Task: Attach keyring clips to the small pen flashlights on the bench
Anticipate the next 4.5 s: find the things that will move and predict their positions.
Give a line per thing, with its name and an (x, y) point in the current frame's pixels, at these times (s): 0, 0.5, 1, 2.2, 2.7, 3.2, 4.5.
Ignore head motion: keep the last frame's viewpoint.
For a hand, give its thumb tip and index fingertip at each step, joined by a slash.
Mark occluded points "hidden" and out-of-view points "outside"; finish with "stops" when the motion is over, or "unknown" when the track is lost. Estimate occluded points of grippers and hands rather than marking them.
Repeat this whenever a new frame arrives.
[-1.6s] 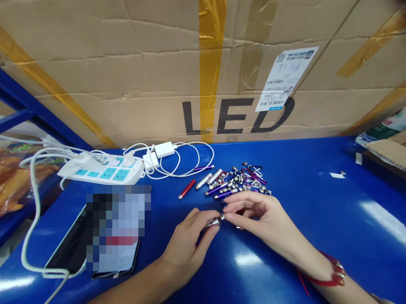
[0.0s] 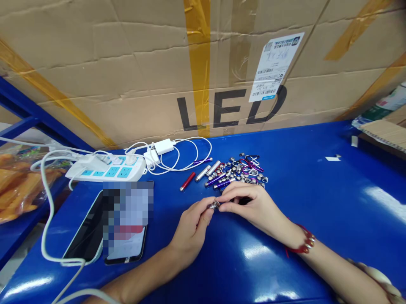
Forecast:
silver pen flashlight: (210, 207) (214, 215) (213, 214) (211, 213) (213, 213) (211, 210) (208, 208)
small metal keyring end cap: (217, 204) (221, 214) (219, 212) (220, 205) (220, 210) (218, 205) (214, 206)
left hand: (212, 208)/(220, 204) (214, 216)/(216, 222) (212, 215)/(217, 221) (215, 216)/(221, 207) (215, 214)/(223, 207) (213, 212)/(220, 206) (209, 210)/(218, 210)
right hand: (219, 208)/(217, 204) (221, 214)/(223, 219) (214, 217)/(226, 218) (224, 206)/(227, 216) (225, 209)/(228, 219) (222, 207)/(223, 205) (219, 205)/(215, 213)

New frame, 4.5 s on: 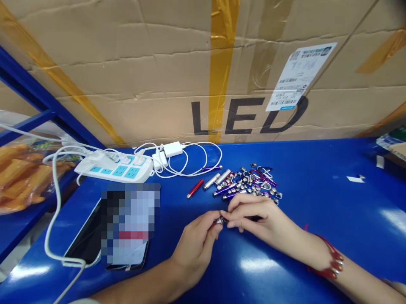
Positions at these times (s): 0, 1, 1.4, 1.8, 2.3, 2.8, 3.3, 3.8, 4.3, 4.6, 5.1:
silver pen flashlight: (218, 221) (219, 225) (218, 225) (219, 226) (213, 220) (215, 219) (217, 226) (219, 230) (216, 227) (215, 226) (219, 227)
left hand: (219, 224)/(228, 224) (219, 228)/(225, 231) (216, 227)/(224, 230) (216, 228)/(226, 228) (218, 223)/(225, 212) (219, 222)/(225, 213) (218, 228)/(227, 227) (216, 232)/(224, 236) (216, 228)/(223, 231) (220, 228)/(225, 222) (225, 229)/(231, 214)
right hand: (231, 221)/(226, 229) (233, 221)/(231, 230) (231, 219)/(229, 229) (227, 225)/(233, 228) (223, 216)/(235, 221) (233, 221)/(225, 219) (229, 227)/(230, 233) (225, 235)/(230, 236) (224, 234)/(235, 230) (223, 224)/(235, 225) (257, 171)/(259, 172)

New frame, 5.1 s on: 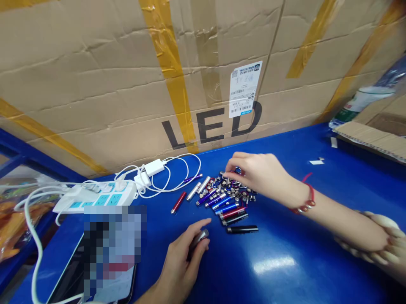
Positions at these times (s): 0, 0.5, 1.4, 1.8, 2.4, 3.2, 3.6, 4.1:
left hand: (206, 237)/(210, 221) (205, 235)/(210, 226) (209, 247)/(216, 235) (208, 246)/(215, 234) (209, 244)/(216, 234) (203, 235)/(208, 226) (203, 235)/(209, 227) (202, 232)/(207, 223)
right hand: (226, 175)/(230, 175) (245, 178)/(242, 176) (231, 169)/(228, 168) (230, 168)/(229, 167) (227, 168)/(230, 166) (213, 186)/(209, 183) stops

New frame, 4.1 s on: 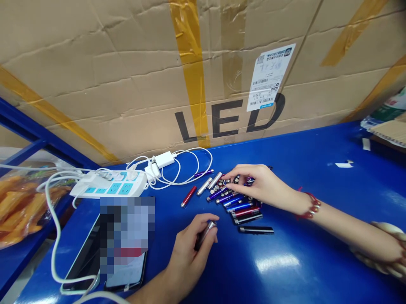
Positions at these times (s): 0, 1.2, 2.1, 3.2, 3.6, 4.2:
small metal keyring end cap: hidden hidden hidden (217, 210) (215, 220) (217, 228)
right hand: (228, 185)/(222, 181) (223, 205)/(213, 200) (223, 205)/(214, 199) (219, 215)/(219, 209) (215, 218)/(216, 217) (217, 228)/(218, 226)

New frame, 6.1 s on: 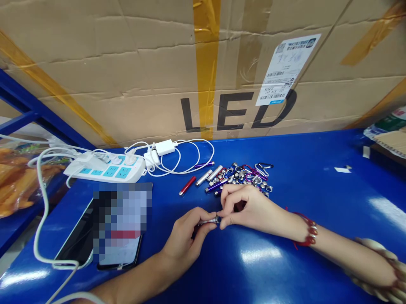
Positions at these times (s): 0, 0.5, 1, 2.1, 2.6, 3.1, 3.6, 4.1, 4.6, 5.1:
silver pen flashlight: (209, 221) (208, 219) (204, 213) (202, 212) (205, 215) (204, 214) (207, 214) (208, 216) (204, 218) (208, 219)
small metal keyring end cap: (218, 220) (216, 215) (214, 210) hidden hidden hidden hidden hidden hidden hidden
small metal keyring end cap: hidden hidden hidden hidden hidden hidden (220, 199) (218, 203) (213, 214) (214, 218)
left hand: (212, 222)/(213, 225) (213, 221)/(220, 209) (207, 214)/(213, 211) (205, 213)/(208, 208) (208, 216)/(212, 211) (208, 216)/(213, 212) (208, 215)/(215, 211) (210, 218)/(214, 214) (208, 217)/(208, 224) (210, 220)/(214, 220)
right hand: (217, 228)/(224, 221) (214, 217)/(225, 217) (219, 216)/(214, 206) (224, 241)/(223, 237) (220, 211)/(214, 205) (221, 208)/(212, 198) (219, 204)/(211, 195) (215, 210)/(210, 201) (217, 215)/(207, 214) (217, 220)/(217, 220)

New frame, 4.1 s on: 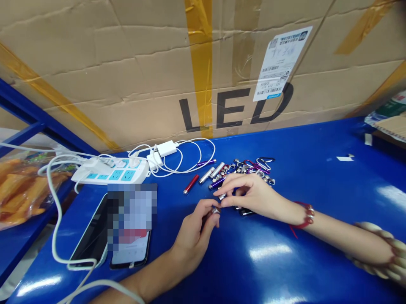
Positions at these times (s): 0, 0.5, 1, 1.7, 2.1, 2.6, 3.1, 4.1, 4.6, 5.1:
small metal keyring end cap: (222, 198) (218, 208) (219, 212) (221, 214) (222, 215) (222, 211) (225, 215) (221, 212) (221, 209) (221, 207)
left hand: (215, 212)/(219, 209) (213, 212)/(213, 219) (215, 214)/(219, 214) (216, 214)/(223, 216) (216, 217)/(223, 219) (215, 215)/(225, 215) (217, 219)/(227, 218) (218, 217)/(225, 208) (218, 215)/(226, 202) (216, 213)/(222, 204)
right hand: (219, 205)/(214, 196) (222, 208)/(212, 209) (222, 213)/(222, 214) (230, 216)/(222, 215) (230, 216)/(226, 219) (228, 215)/(221, 211) (231, 214)/(230, 220) (221, 216)/(230, 218) (222, 213)/(232, 213) (224, 211)/(226, 204)

